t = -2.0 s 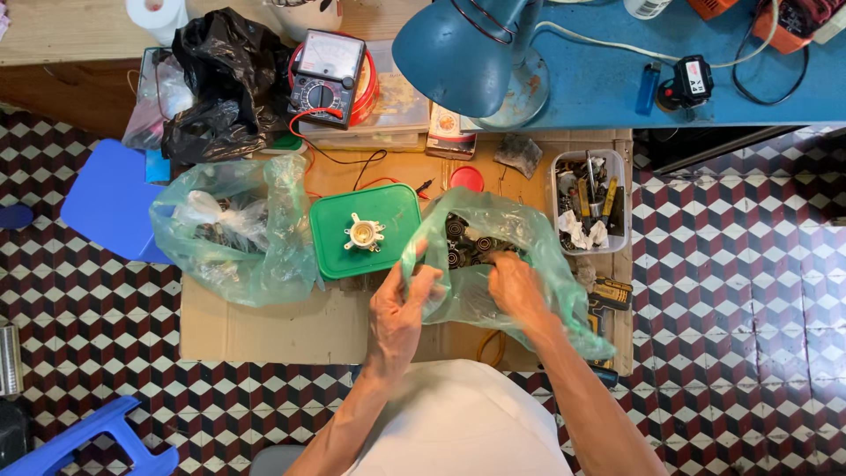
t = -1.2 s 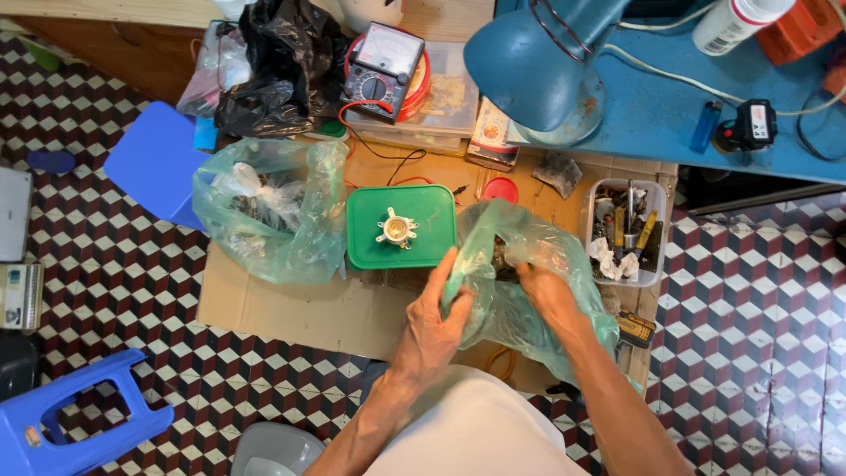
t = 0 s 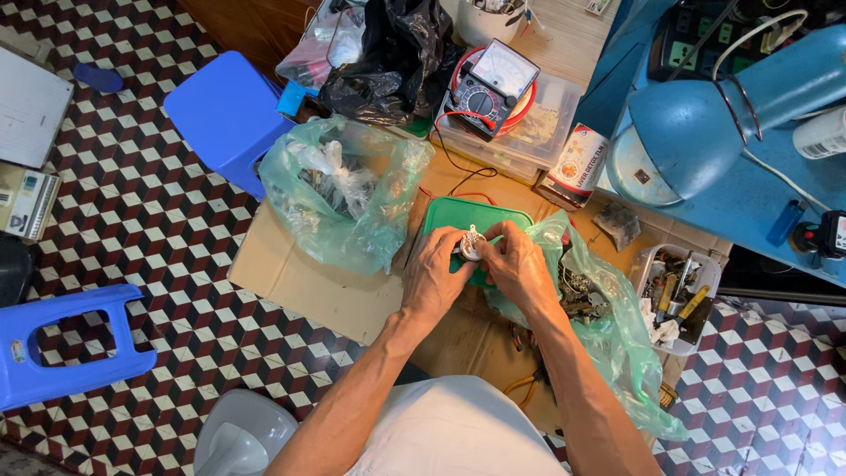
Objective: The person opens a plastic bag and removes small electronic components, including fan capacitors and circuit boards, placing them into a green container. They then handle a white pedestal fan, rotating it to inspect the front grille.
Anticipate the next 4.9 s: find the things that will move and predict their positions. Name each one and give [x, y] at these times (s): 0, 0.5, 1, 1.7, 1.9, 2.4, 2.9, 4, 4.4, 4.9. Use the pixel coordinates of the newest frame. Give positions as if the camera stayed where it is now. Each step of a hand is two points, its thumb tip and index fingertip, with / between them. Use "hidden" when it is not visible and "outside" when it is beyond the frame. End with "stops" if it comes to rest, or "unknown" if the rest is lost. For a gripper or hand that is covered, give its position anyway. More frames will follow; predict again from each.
white plastic rotary switch: [471, 243] [473, 243] [488, 250] [496, 270] [498, 269] [498, 242] [519, 162] [540, 141] stops
green plastic bag of dark switches: [591, 313] [591, 313] [591, 313] [591, 313] [591, 313] [591, 313] [591, 313] [596, 327] [635, 391] [436, 400]
left hand: [471, 266]/[463, 234] [470, 265]/[464, 225] [488, 278]/[478, 232] [492, 294]/[494, 249] [496, 290]/[497, 248] [499, 247]/[509, 226] [526, 155]/[526, 156] [587, 293]/[567, 297] [629, 355]/[642, 325] [299, 351]/[338, 313]
right hand: [478, 242]/[485, 241] [485, 243]/[485, 241] [502, 264]/[496, 240] [514, 290]/[509, 264] [514, 290]/[509, 264] [518, 254]/[513, 236] [549, 237]/[584, 197] [558, 325]/[559, 308] [648, 384]/[691, 374] [484, 399]/[511, 375]

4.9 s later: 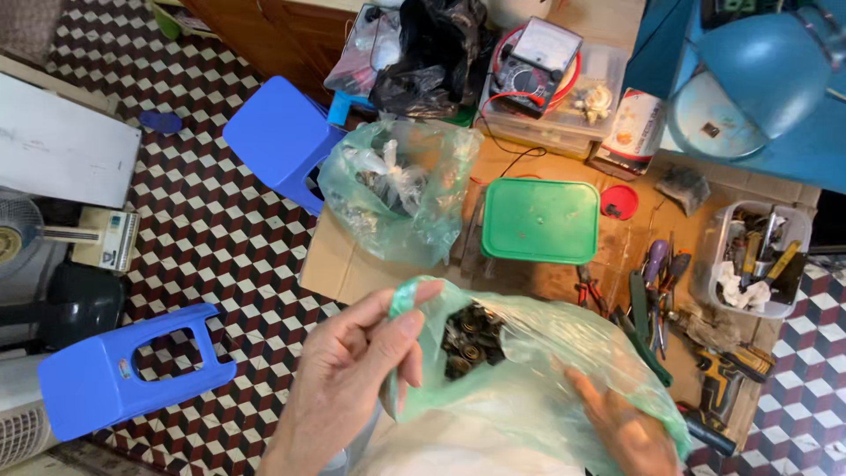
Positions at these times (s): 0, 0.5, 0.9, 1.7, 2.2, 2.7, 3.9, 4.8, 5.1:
green plastic bag of dark switches: [522, 370] [335, 277] [370, 252] [365, 258] [361, 250] [355, 253] [313, 258] stops
small brass and black switch: hidden hidden hidden hidden hidden [357, 246] [340, 283] stops
round black rotary switch: hidden hidden hidden hidden hidden hidden [317, 289] [305, 292] [297, 291]
left hand: [409, 321]/[435, 286] [203, 244]/[185, 218] [332, 258]/[332, 256] [302, 263]/[300, 226] [318, 239]/[317, 211] [356, 254]/[364, 240] [310, 289]/[324, 270] [295, 289]/[313, 271] [268, 273]/[305, 272]
right hand: [570, 367]/[594, 342] [376, 313]/[393, 267] [380, 290]/[386, 285] [385, 263]/[393, 253] [366, 253]/[368, 237] [365, 242]/[361, 232] [348, 283]/[346, 271] [352, 281]/[349, 279] [354, 287]/[349, 277]

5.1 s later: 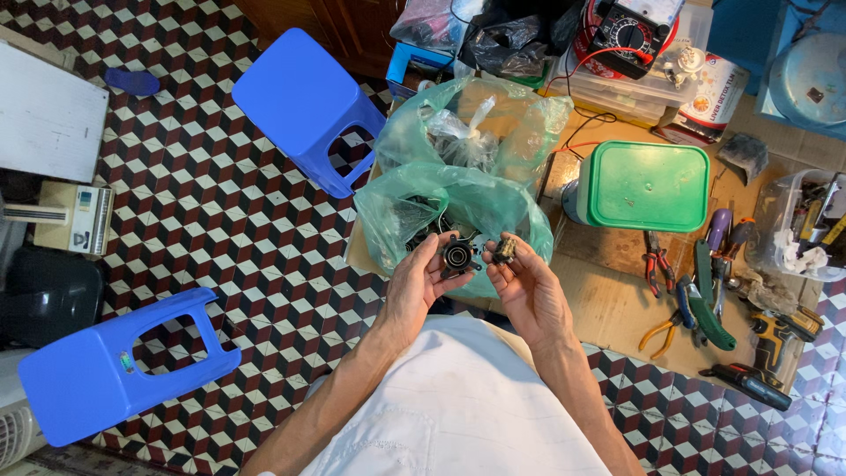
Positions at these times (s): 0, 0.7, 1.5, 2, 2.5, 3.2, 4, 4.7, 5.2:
green plastic bag of dark switches: [449, 222] [454, 225] [441, 245] [446, 224] [450, 223] [446, 222] [459, 237] [456, 232] [452, 233]
round black rotary switch: [457, 255] [461, 235] hidden hidden hidden hidden hidden hidden hidden
green circuit board with switch: hidden hidden hidden hidden hidden [456, 223] [503, 229] [500, 225] [530, 237]
left hand: [430, 236]/[456, 235] [465, 238]/[466, 222] [408, 272]/[401, 209] [415, 248]/[410, 174] [419, 241]/[409, 174] [429, 248]/[418, 207] [438, 225]/[439, 203] [438, 219]/[446, 193] [443, 219]/[440, 201]
right hand: [524, 249]/[507, 239] [478, 280]/[475, 258] [468, 251]/[480, 234] [467, 222]/[464, 212] [437, 220]/[441, 206] [463, 210]/[464, 210] [508, 209]/[499, 213] [514, 215]/[500, 214] [540, 224]/[517, 212]

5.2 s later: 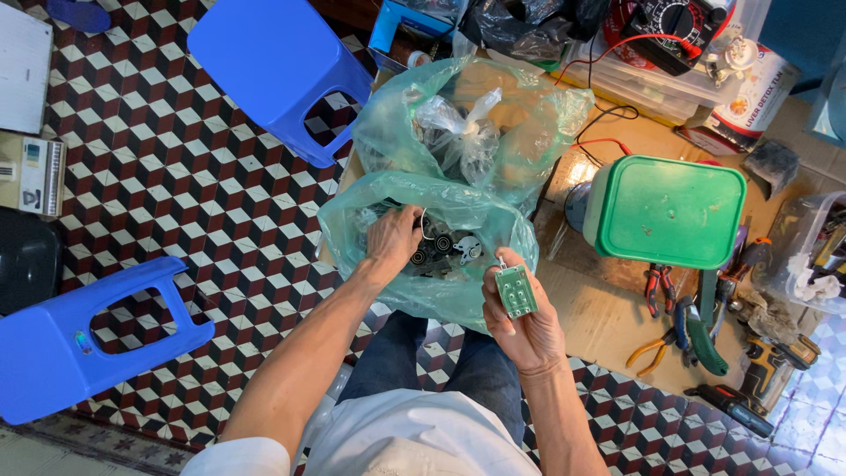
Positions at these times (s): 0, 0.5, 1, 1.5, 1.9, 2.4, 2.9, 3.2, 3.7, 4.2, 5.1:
green circuit board with switch: [516, 292] [530, 301] [550, 320] [545, 320] [534, 328] [532, 337] [697, 340] outside outside outside outside
black multi-terminal switch block: hidden [404, 230] [434, 253] [447, 257] [453, 256] [467, 259] [644, 268] [794, 268] outside outside outside
left hand: [420, 231]/[418, 210] [410, 235]/[401, 217] [425, 263]/[431, 238] [454, 282]/[449, 230] [458, 282]/[449, 231] [475, 287]/[470, 234] [643, 289]/[636, 251] [793, 286]/[784, 248] outside outside outside
right hand: [529, 279]/[504, 257] [546, 286]/[521, 264] [570, 310]/[553, 287] [569, 313]/[554, 293] [559, 317]/[544, 299] [559, 331]/[545, 309] [740, 338]/[708, 302] outside outside outside outside

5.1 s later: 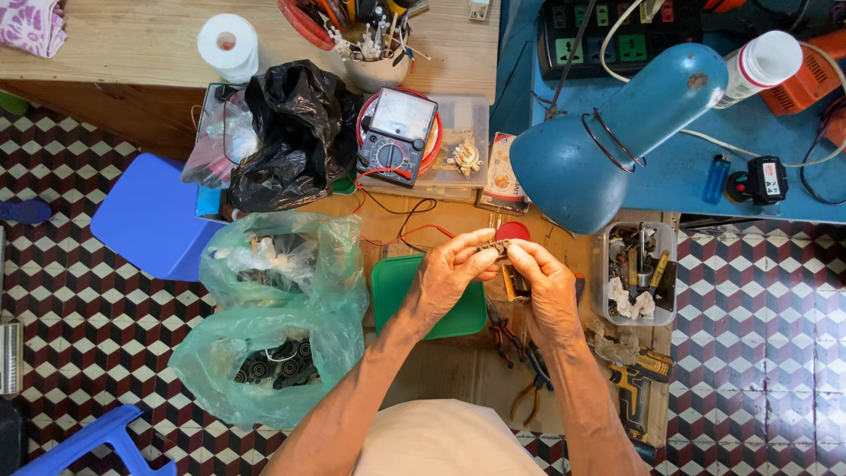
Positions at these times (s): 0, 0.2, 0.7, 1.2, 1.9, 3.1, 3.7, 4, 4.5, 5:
green circuit board with switch: [516, 282] [508, 277] [502, 281] [499, 289] [499, 296] [504, 298] [501, 299] [500, 298] [499, 303] [498, 305]
black multi-terminal switch block: [492, 249] [485, 246] [477, 247] [476, 254] [477, 259] [482, 264] [480, 263] [478, 262] [476, 271] [475, 272]
left hand: [489, 253]/[495, 236] [475, 257]/[487, 237] [452, 242]/[474, 227] [464, 262]/[469, 234] [469, 265]/[473, 240] [468, 270]/[475, 244] [464, 270]/[472, 251] [470, 276]/[466, 257] [473, 294]/[463, 271] [468, 292]/[460, 274]
right hand: [516, 252]/[507, 243] [509, 248]/[501, 241] [503, 249]/[496, 242] [500, 258]/[494, 249] [500, 265]/[493, 255] [506, 260]/[493, 265] [506, 261]/[489, 266] [503, 264]/[489, 257] [501, 269]/[494, 271] [502, 272]/[493, 271]

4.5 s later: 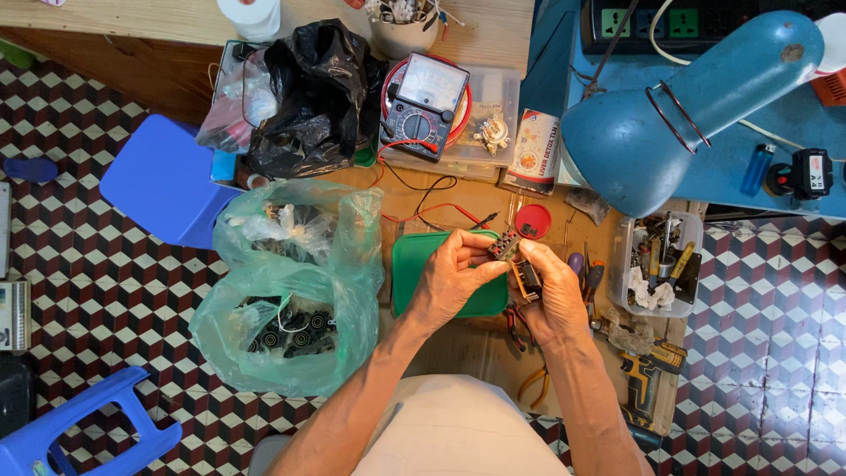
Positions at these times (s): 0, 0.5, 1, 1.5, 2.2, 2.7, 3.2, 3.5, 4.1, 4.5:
green plastic bag of dark switches: [286, 329] [286, 329] [286, 329] [286, 329] [286, 329] [286, 329] [286, 329] [285, 330] [267, 345] [239, 345]
green circuit board with switch: [526, 279] [525, 281] [534, 277] [539, 279] [514, 300] [447, 341] [420, 363] [295, 408] [279, 350] [233, 352]
black multi-terminal switch block: [505, 246] [503, 246] [501, 250] [482, 241] [487, 279] [384, 332] [299, 376] hidden hidden hidden
left hand: [501, 268]/[491, 245] [496, 266]/[488, 248] [486, 243]/[503, 245] [460, 227]/[490, 219] [499, 305]/[478, 236] [432, 400]/[390, 333] [311, 358]/[309, 342] [244, 350]/[252, 336] [208, 340]/[203, 313] [196, 348]/[183, 320]
right hand: [531, 245]/[522, 247] [532, 248]/[522, 247] [511, 258]/[510, 249] [556, 250]/[537, 248] [546, 265]/[514, 262] [451, 315]/[431, 313] [422, 343]/[405, 331] [272, 387]/[275, 384] [266, 358]/[284, 316] [224, 352]/[239, 303]

